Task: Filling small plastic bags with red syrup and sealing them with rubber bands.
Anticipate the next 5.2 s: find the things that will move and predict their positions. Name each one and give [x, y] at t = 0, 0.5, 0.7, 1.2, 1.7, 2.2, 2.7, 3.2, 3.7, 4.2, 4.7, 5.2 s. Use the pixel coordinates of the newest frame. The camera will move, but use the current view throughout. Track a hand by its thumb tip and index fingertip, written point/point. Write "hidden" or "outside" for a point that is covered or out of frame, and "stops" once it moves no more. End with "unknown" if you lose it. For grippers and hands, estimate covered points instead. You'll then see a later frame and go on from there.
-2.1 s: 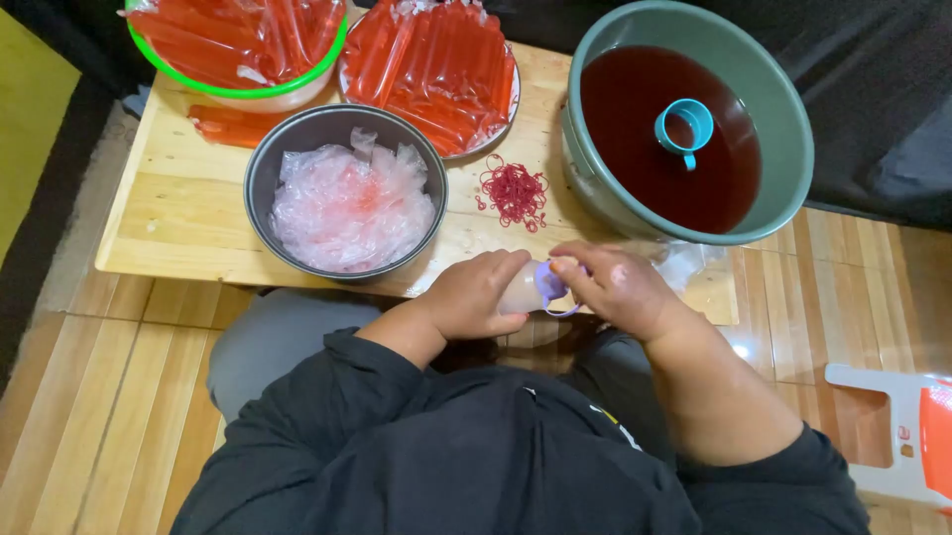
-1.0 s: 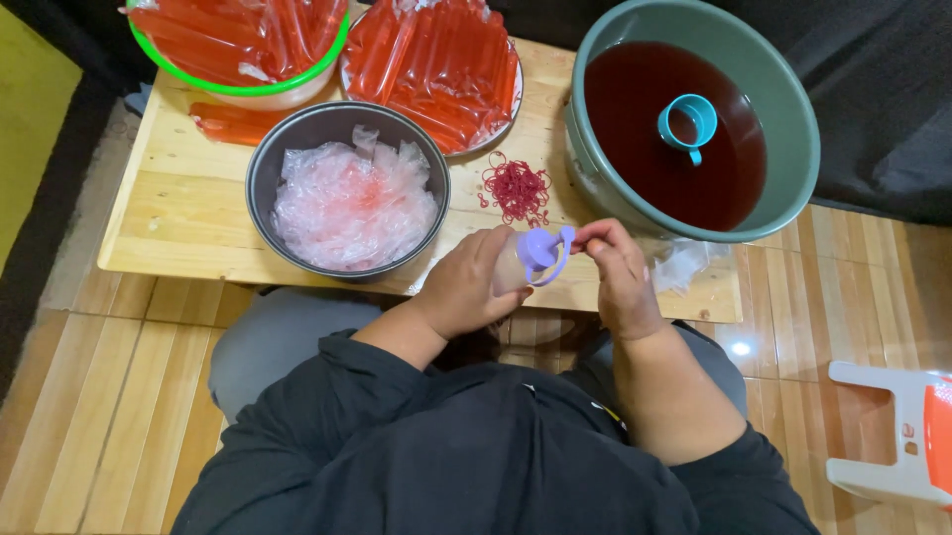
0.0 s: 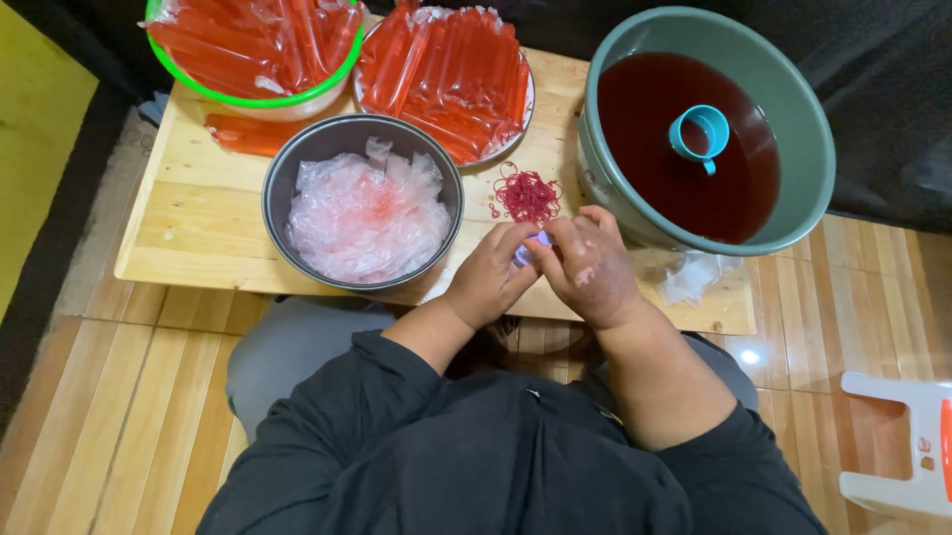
clear squeeze bottle with purple cap: [527, 253] [530, 267] [527, 268] [526, 269] [538, 270] [548, 261] [569, 238] stops
left hand: [538, 266]/[539, 230] [552, 274]/[544, 240] [547, 278]/[536, 241] [541, 287]/[528, 233] [536, 284]/[535, 241] [498, 290]/[499, 245] [338, 210]/[349, 205] [326, 176]/[345, 164] [327, 175]/[345, 161] [378, 233]/[382, 221] [365, 203]/[366, 202] [399, 250]/[394, 229]
right hand: [530, 246]/[547, 233] [580, 243]/[569, 238] [623, 205]/[611, 209] [565, 288]/[589, 246] [511, 302]/[536, 247] [534, 285]/[564, 251] [572, 305]/[577, 291] [395, 231]/[388, 225] [403, 246]/[398, 236] [551, 326]/[551, 320] [565, 346]/[559, 339] [480, 288]/[477, 284]

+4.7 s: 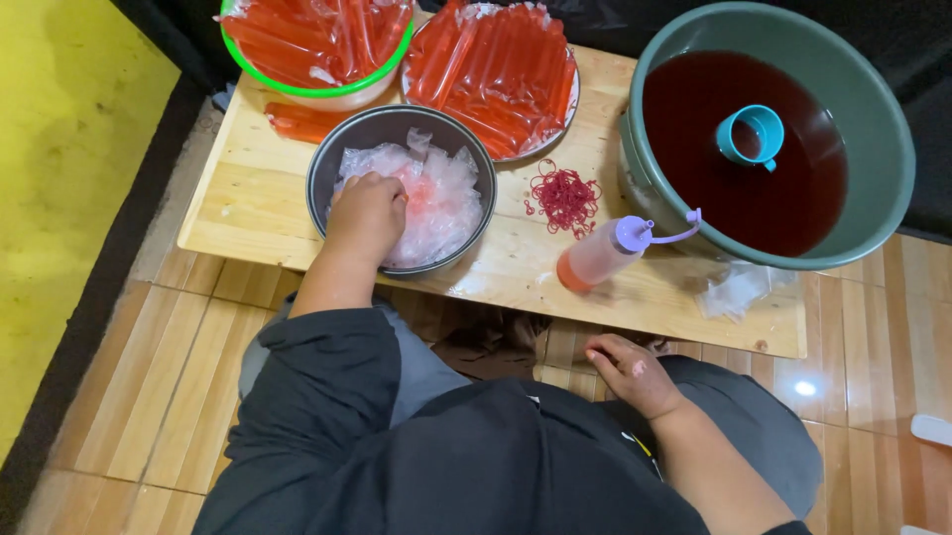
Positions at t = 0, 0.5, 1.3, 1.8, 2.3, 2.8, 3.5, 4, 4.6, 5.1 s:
narrow clear plastic bag: hidden hidden [403, 173] [410, 173] [421, 150] [421, 157] [418, 172] [424, 180] [422, 244] [437, 284]
left hand: [401, 199]/[402, 198] [430, 245]/[428, 226] [377, 182]/[389, 164] [401, 186]/[407, 176] [373, 175]/[381, 182] [389, 186]/[397, 180] [404, 165]/[408, 163] [402, 148]/[448, 187] [427, 193]/[459, 199] [393, 175]/[437, 180]
right hand: [589, 355]/[584, 348] [503, 287]/[501, 283] [421, 165]/[423, 162] [415, 164]/[411, 146] [490, 133]/[486, 117] [438, 144]/[442, 137] [406, 186]/[406, 181] [411, 179]/[406, 164] [408, 282]/[406, 277] [428, 336]/[432, 319]

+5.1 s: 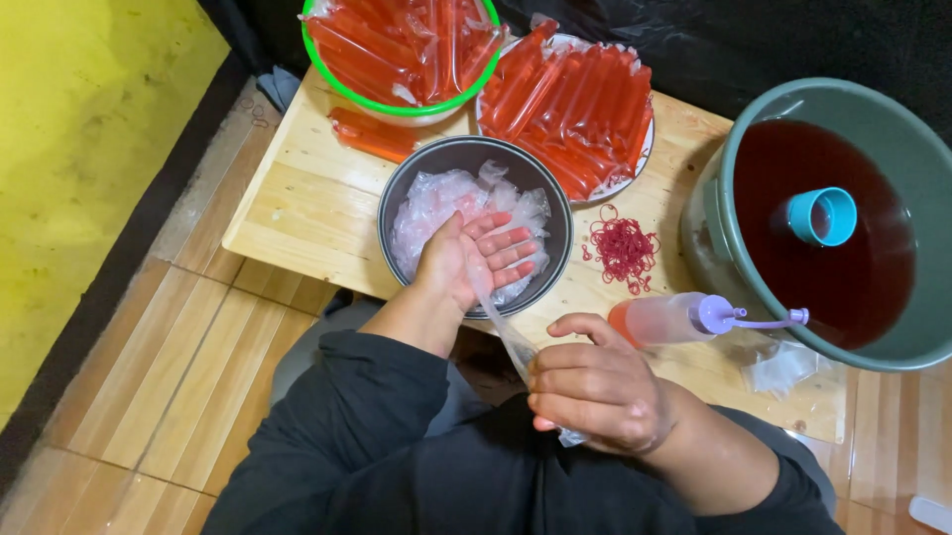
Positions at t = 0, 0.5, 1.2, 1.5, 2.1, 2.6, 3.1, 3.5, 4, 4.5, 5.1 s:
clear squeeze bottle with purple cap: [666, 320] [666, 320] [666, 320] [666, 320] [666, 320] [666, 320] [657, 313] [668, 305] [746, 337] [798, 325] [800, 266]
narrow clear plastic bag: [513, 342] [535, 248] [504, 314] [528, 360] [618, 349] [612, 360] [622, 321] [621, 312] [613, 312] hidden hidden
left hand: [464, 208]/[509, 219] [485, 210]/[481, 229] [552, 268]/[546, 284] [588, 322]/[579, 349] [606, 357]/[608, 355] [610, 363]/[619, 365] [611, 331]/[619, 332] [608, 322]/[610, 325] [611, 321]/[613, 320] [631, 344]/[645, 320] [616, 308]/[627, 297]
right hand: [528, 421]/[532, 401] [592, 236]/[580, 239] [575, 330]/[574, 296] [598, 303]/[603, 298] [644, 369]/[661, 351] [630, 390]/[625, 367] [646, 337]/[708, 304] [643, 330]/[711, 295] [727, 366]/[765, 304] [778, 340]/[777, 305] [797, 263]/[757, 261]

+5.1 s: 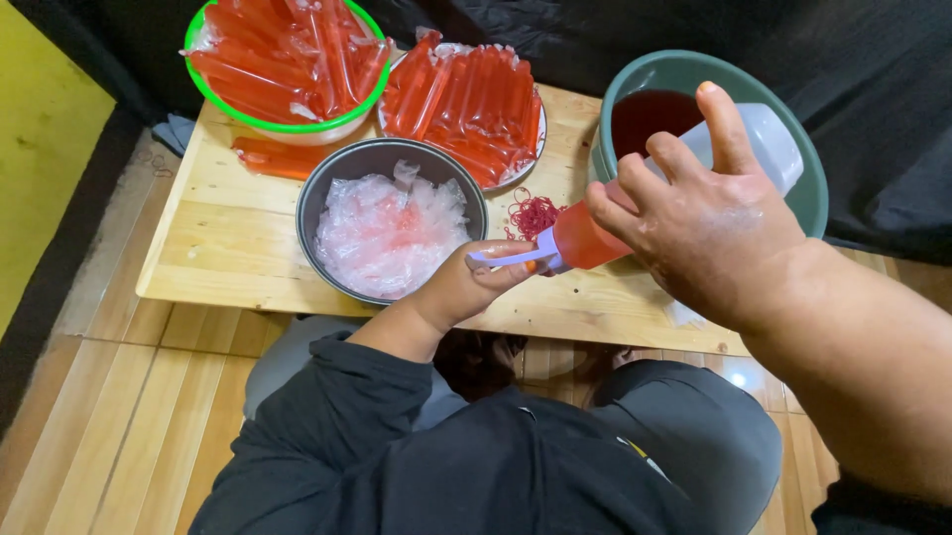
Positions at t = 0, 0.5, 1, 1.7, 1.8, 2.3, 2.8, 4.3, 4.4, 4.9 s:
clear squeeze bottle with purple cap: [662, 190] [653, 167] [645, 164] [637, 162] [635, 161] [637, 165] [641, 174] [627, 275] stops
narrow clear plastic bag: hidden hidden hidden [482, 300] [482, 300] hidden hidden [564, 300] [569, 307] [532, 296]
left hand: [534, 266]/[544, 257] [522, 279]/[527, 240] [523, 261]/[538, 248] [520, 261]/[542, 254] [521, 264]/[543, 255] [521, 259]/[540, 254] [518, 271]/[523, 244] [559, 297]/[568, 292] [564, 305]/[573, 298] [537, 311]/[548, 270]
right hand: [652, 183]/[623, 188] [628, 159]/[593, 171] [612, 157]/[591, 177] [596, 153]/[580, 174] [586, 156]/[575, 174] [603, 162]/[573, 173] [616, 168]/[593, 190] [571, 339]/[575, 290] [540, 326]/[545, 279] [541, 290]/[543, 278]

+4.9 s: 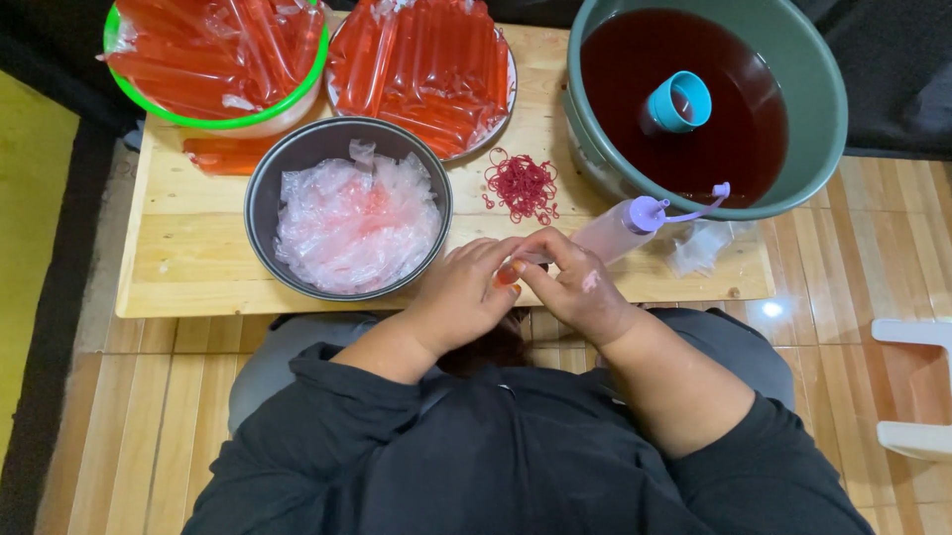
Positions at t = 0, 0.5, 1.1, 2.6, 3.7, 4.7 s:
narrow clear plastic bag: [507, 273] [504, 274] [476, 288] [516, 383] [714, 413] [535, 401]
small red rubber band: hidden hidden hidden [576, 340] hidden [602, 322]
left hand: [514, 289]/[522, 242] [498, 271]/[500, 286] [467, 288]/[458, 285] [531, 347]/[511, 364] [656, 323]/[637, 339] [577, 314]/[572, 313]
right hand: [514, 266]/[516, 253] [562, 187]/[555, 183] [483, 185]/[489, 182] [596, 330]/[605, 345] [549, 383]/[553, 363] [623, 335]/[605, 330]

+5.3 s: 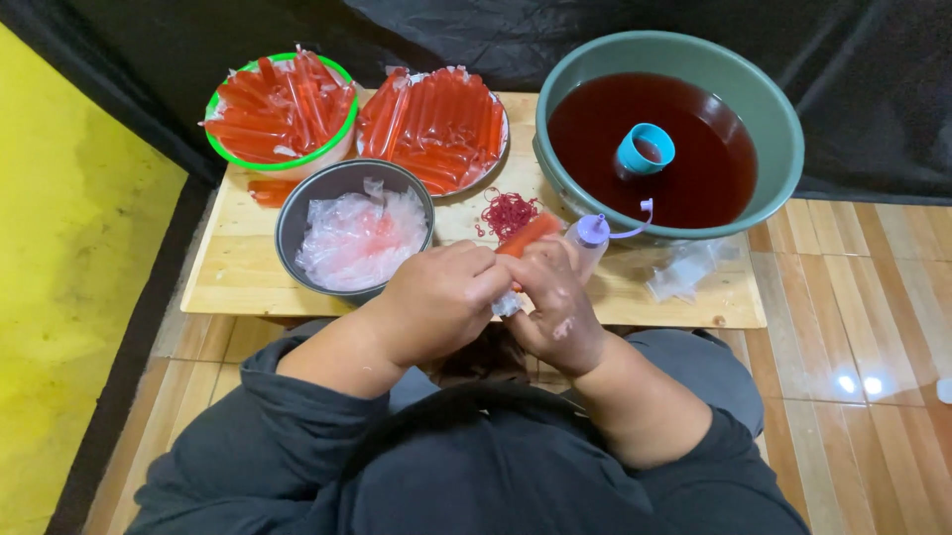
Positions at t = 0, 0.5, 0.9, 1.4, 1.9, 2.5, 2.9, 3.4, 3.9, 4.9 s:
narrow clear plastic bag: [521, 245] [466, 268] [416, 285] [365, 239] [386, 195] [378, 196] [357, 223] [373, 196] [318, 213] [317, 88]
left hand: [484, 286]/[496, 278] [468, 262]/[468, 265] [419, 243]/[419, 235] [394, 206]/[406, 193] [379, 198]/[385, 191] [371, 193]/[380, 190] [357, 184]/[366, 183] [378, 202]/[381, 199] [290, 169]/[306, 166] [355, 201]/[366, 201]
right hand: [496, 291]/[497, 256] [467, 277]/[474, 284] [425, 237]/[423, 236] [383, 198]/[379, 187] [403, 170]/[394, 172] [384, 200]/[380, 183] [379, 201]/[384, 199] [406, 164]/[372, 189] [404, 188]/[395, 157] [322, 83]/[312, 58]

